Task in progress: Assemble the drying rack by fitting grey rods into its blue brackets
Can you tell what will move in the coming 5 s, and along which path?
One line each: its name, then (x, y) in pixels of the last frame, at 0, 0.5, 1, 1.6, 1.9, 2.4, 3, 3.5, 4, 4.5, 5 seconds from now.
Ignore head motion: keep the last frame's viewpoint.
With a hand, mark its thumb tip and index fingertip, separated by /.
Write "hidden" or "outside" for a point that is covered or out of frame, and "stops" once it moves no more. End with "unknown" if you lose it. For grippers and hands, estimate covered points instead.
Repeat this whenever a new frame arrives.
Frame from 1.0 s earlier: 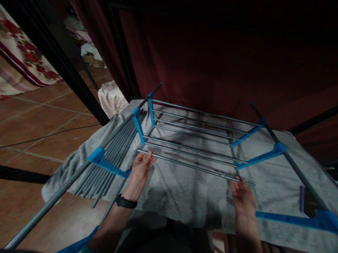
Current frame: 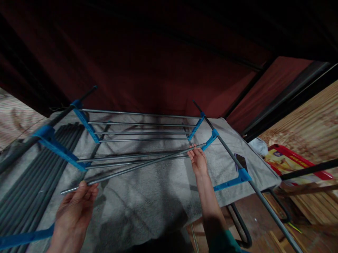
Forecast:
grey metal rod: (147, 164) (147, 163) (143, 160) (144, 155) (147, 151) (149, 148) (150, 148) stops

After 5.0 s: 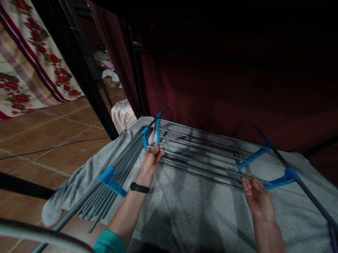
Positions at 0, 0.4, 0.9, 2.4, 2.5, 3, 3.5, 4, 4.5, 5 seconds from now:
left hand: (159, 148)/(155, 145) (159, 148)/(156, 149) (150, 153)/(146, 151) (149, 148)/(149, 146) (149, 148)/(149, 147) (148, 146)/(148, 143) (151, 144)/(151, 141) (150, 145)/(151, 145) (149, 147)/(148, 142) (150, 156)/(148, 150)
right hand: (252, 180)/(255, 183) (251, 179)/(255, 183) (250, 183)/(252, 183) (202, 164)/(201, 166) (201, 163)/(200, 165) (230, 182)/(231, 178) (266, 186)/(276, 180) (265, 186)/(277, 180) (264, 187)/(275, 181) (254, 193)/(267, 190)

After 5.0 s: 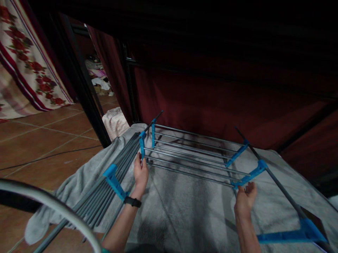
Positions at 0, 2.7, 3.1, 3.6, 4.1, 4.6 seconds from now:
grey metal rod: hidden (149, 140) (211, 170) (188, 186) (180, 191) (182, 186)
left hand: (145, 159)/(142, 154) (162, 128)/(156, 142) (214, 179)/(205, 186) (174, 194)/(173, 195) (170, 191)/(170, 191) (160, 183)/(160, 180)
right hand: (237, 185)/(248, 181) (205, 211)/(198, 202) (204, 210)/(199, 202) (214, 196)/(213, 192) (232, 196)/(232, 194) (235, 198)/(240, 199)

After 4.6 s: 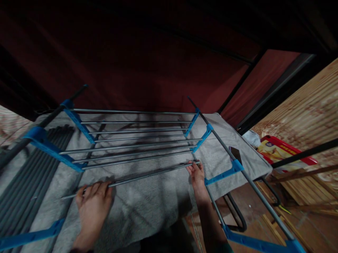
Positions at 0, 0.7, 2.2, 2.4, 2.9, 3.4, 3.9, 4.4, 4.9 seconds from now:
grey metal rod: (142, 177) (147, 175) (149, 175) (149, 175) (140, 176) (136, 174) (131, 173) (126, 170) (119, 170)
left hand: (111, 188)/(111, 183) (101, 188)/(99, 186) (112, 183)/(111, 181) (114, 182)/(113, 180) (126, 179)/(125, 175) (128, 178)/(126, 174) (122, 178)/(118, 173) (132, 177)/(129, 171) (132, 177)/(128, 171)
right hand: (193, 163)/(197, 162) (196, 166)/(199, 165) (194, 168)/(195, 168) (192, 169)/(193, 168) (189, 173)/(189, 172) (189, 174)/(189, 173) (189, 177)/(191, 174) (188, 177)/(188, 175) (183, 177)/(182, 179)

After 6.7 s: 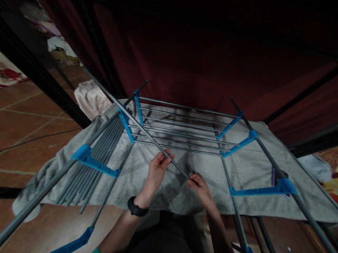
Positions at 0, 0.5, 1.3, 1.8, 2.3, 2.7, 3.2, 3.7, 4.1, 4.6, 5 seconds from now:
grey metal rod: (152, 139) (153, 134) (155, 132) (158, 130) (166, 130) (174, 124) (202, 124) (198, 147) (187, 160) (181, 164) (176, 164)
left hand: (172, 159)/(170, 152) (175, 163)/(174, 157) (176, 172)/(175, 165) (177, 173)/(176, 165) (177, 176)/(178, 169) (174, 175)/(177, 168) (163, 172)/(167, 172) (147, 174)/(156, 165) (143, 173)/(151, 166) (141, 171)/(147, 166) (139, 168)/(143, 164)
right hand: (188, 182)/(190, 181) (182, 183)/(185, 182) (177, 183)/(180, 184) (178, 185)/(175, 181) (174, 186)/(173, 180) (179, 181)/(177, 177) (198, 166)/(198, 161) (210, 162)/(210, 155) (218, 160)/(217, 154) (220, 161)/(220, 158) (216, 167)/(217, 168)

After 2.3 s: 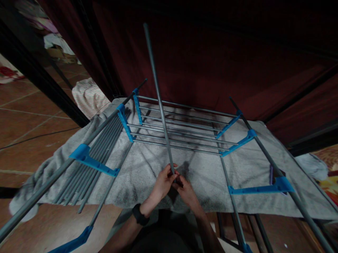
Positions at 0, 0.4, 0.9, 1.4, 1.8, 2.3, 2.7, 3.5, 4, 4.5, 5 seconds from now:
grey metal rod: (165, 129) (173, 123) (201, 123) (197, 146) (186, 159) (181, 163) (175, 164) (172, 165) (173, 164) (173, 164) (176, 165)
left hand: (176, 175)/(177, 168) (173, 174)/(176, 167) (162, 171)/(166, 171) (146, 173)/(155, 164) (142, 172)/(150, 165) (140, 170)/(146, 165) (138, 167)/(142, 163) (137, 164)/(137, 162) (138, 162)/(137, 158) (138, 162)/(134, 158) (139, 162)/(138, 160)
right hand: (173, 184)/(172, 179) (178, 180)/(176, 176) (197, 165)/(197, 160) (209, 161)/(209, 154) (217, 159)/(216, 153) (219, 160)/(219, 157) (215, 166)/(215, 166) (220, 170)/(221, 174) stops

